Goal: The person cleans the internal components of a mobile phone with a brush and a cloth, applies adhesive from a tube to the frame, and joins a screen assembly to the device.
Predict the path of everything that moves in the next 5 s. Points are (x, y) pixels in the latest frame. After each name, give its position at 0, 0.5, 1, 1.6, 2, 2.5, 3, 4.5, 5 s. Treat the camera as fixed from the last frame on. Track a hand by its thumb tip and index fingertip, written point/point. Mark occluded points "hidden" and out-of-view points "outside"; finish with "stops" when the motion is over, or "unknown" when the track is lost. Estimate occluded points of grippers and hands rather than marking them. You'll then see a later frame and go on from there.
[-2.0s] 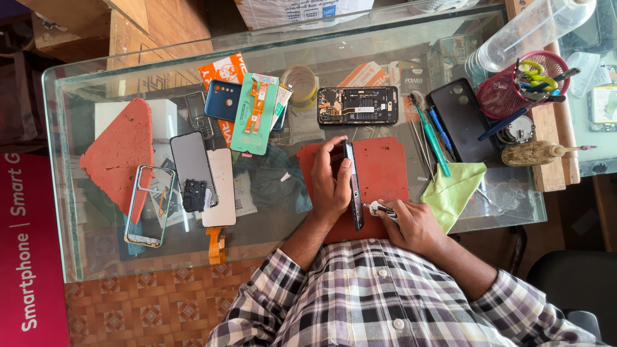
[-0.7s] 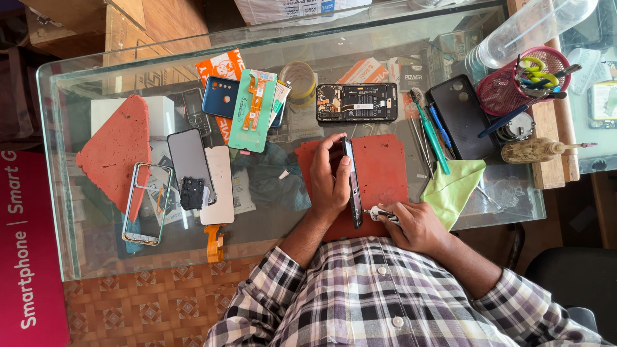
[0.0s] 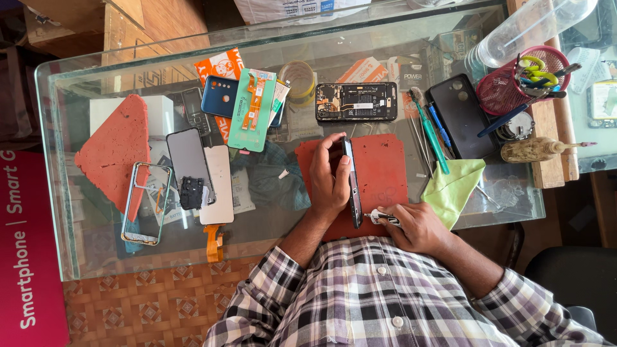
black phone frame with silver inner plate: (352, 183) (352, 184) (353, 183) (342, 183) (331, 157) (348, 181) (353, 188) stops
crumpled white and black adhesive tube: (384, 218) (384, 220) (384, 222) (408, 188) (414, 179) (406, 178) (406, 180) (379, 173) (377, 173)
left hand: (345, 157)/(342, 137) (345, 158)/(341, 137) (345, 158)/(341, 136) (329, 157)/(325, 143) (316, 166)/(304, 153) (355, 204)/(320, 159) (365, 216)/(335, 166) (368, 211)/(338, 161) (367, 210)/(338, 159)
right hand: (384, 223)/(385, 212) (384, 226)/(383, 213) (385, 227)/(383, 215) (410, 191)/(402, 189) (410, 181)/(404, 173) (401, 178)/(400, 176) (401, 180)/(402, 175) (374, 176)/(382, 167) (374, 178)/(381, 168)

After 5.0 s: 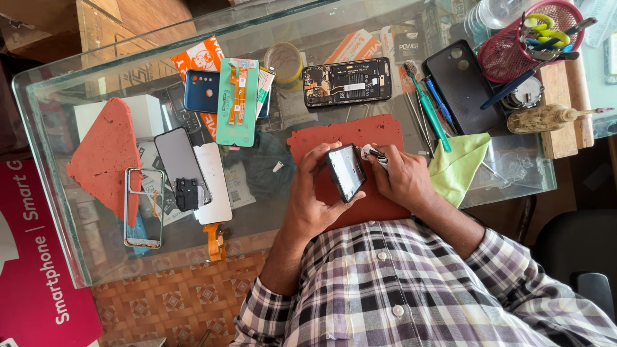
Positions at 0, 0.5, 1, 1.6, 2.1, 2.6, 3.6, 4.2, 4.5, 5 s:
crumpled white and black adhesive tube: (374, 155) (375, 157) (377, 159) (378, 164) (379, 167) (380, 170) (383, 176) (385, 180) stops
right hand: (370, 160)/(378, 149) (371, 161)/(378, 152) (372, 163)/(380, 154) (375, 168)/(382, 158) (377, 171)/(382, 160) (378, 175)/(383, 163) (381, 180)/(387, 171) (383, 185)/(387, 175) stops

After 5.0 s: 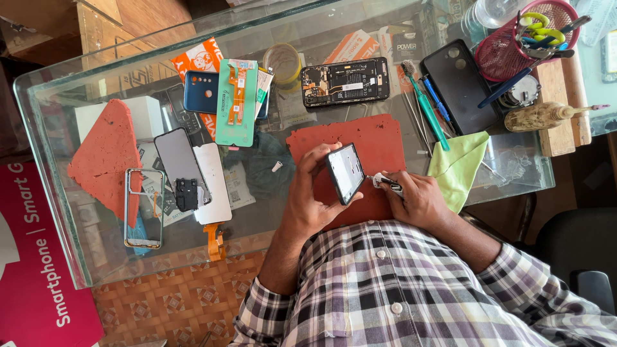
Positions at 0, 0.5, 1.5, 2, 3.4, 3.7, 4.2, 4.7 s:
black phone frame with silver inner plate: (345, 173) (349, 181) (323, 172) (330, 170) stops
crumpled white and black adhesive tube: (387, 182) (388, 184) (423, 159) (403, 156) (396, 157) (396, 157) (397, 159) (511, 123)
left hand: (362, 198)/(328, 148) (362, 209)/(336, 165) (329, 197)/(286, 150) (336, 195)/(299, 155) stops
right hand: (386, 188)/(389, 178) (385, 189)/(389, 180) (424, 159)/(418, 163) (398, 155)/(401, 153) (391, 157)/(396, 151) (390, 157)/(395, 152) (393, 158)/(398, 154) (532, 118)/(503, 119)

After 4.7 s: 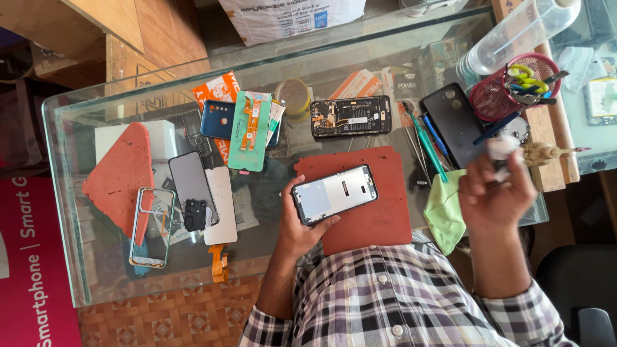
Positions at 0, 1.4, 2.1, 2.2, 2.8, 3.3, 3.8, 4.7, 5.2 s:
black phone frame with silver inner plate: (335, 195) (353, 192) stops
crumpled white and black adhesive tube: (501, 156) (376, 160) (368, 161) (368, 162) (369, 163) (369, 164) (370, 167) (370, 172) (372, 175)
left hand: (338, 219)/(303, 177) (348, 192)/(325, 154) (351, 190)/(336, 147) stops
right hand: (520, 152)/(494, 152) (368, 161)/(374, 154) (363, 164)/(369, 157) (363, 164)/(370, 159) (363, 165)/(373, 163) (363, 166)/(372, 161) (364, 168)/(374, 164) (365, 173)/(372, 168) (365, 178)/(373, 172)

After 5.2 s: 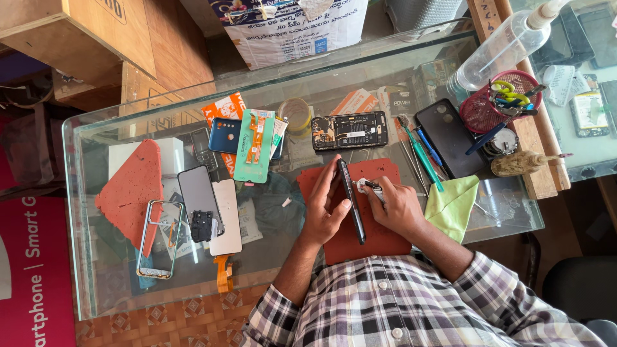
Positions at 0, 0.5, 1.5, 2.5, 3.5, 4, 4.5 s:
crumpled white and black adhesive tube: (371, 188) (372, 192) (374, 198) (375, 204) (377, 212) (378, 216) (379, 219)
right hand: (365, 191)/(372, 185) (367, 195)/(373, 187) (368, 201)/(374, 192) (372, 208)/(377, 200) (374, 216)/(379, 210) (375, 222)/(380, 214) (376, 225)/(378, 215)

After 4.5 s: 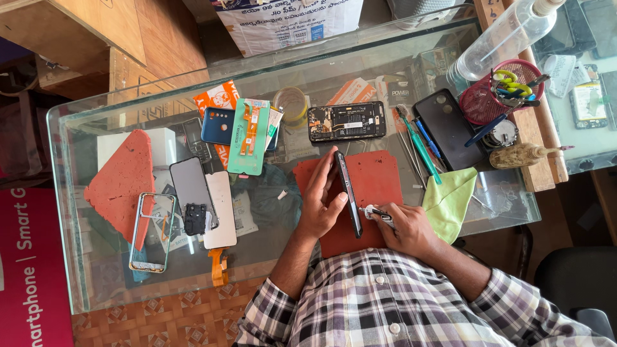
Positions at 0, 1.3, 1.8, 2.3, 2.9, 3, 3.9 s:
black phone frame with silver inner plate: (349, 194) (348, 193) (349, 193) (349, 194) (349, 194) (347, 194) (331, 192)
crumpled white and black adhesive tube: (378, 214) (381, 223) (382, 226) (383, 228) (385, 231) (388, 232) (391, 210)
left hand: (345, 193)/(330, 152) (344, 192)/(330, 152) (346, 191)/(330, 152) (345, 192)/(330, 151) (345, 192)/(330, 152) (343, 193)/(329, 153) (301, 187)/(308, 168)
right hand: (375, 220)/(377, 210) (379, 229)/(384, 220) (380, 231)/(382, 221) (383, 234)/(383, 224) (385, 237)/(385, 229) (387, 235)/(388, 231) (386, 213)/(384, 201)

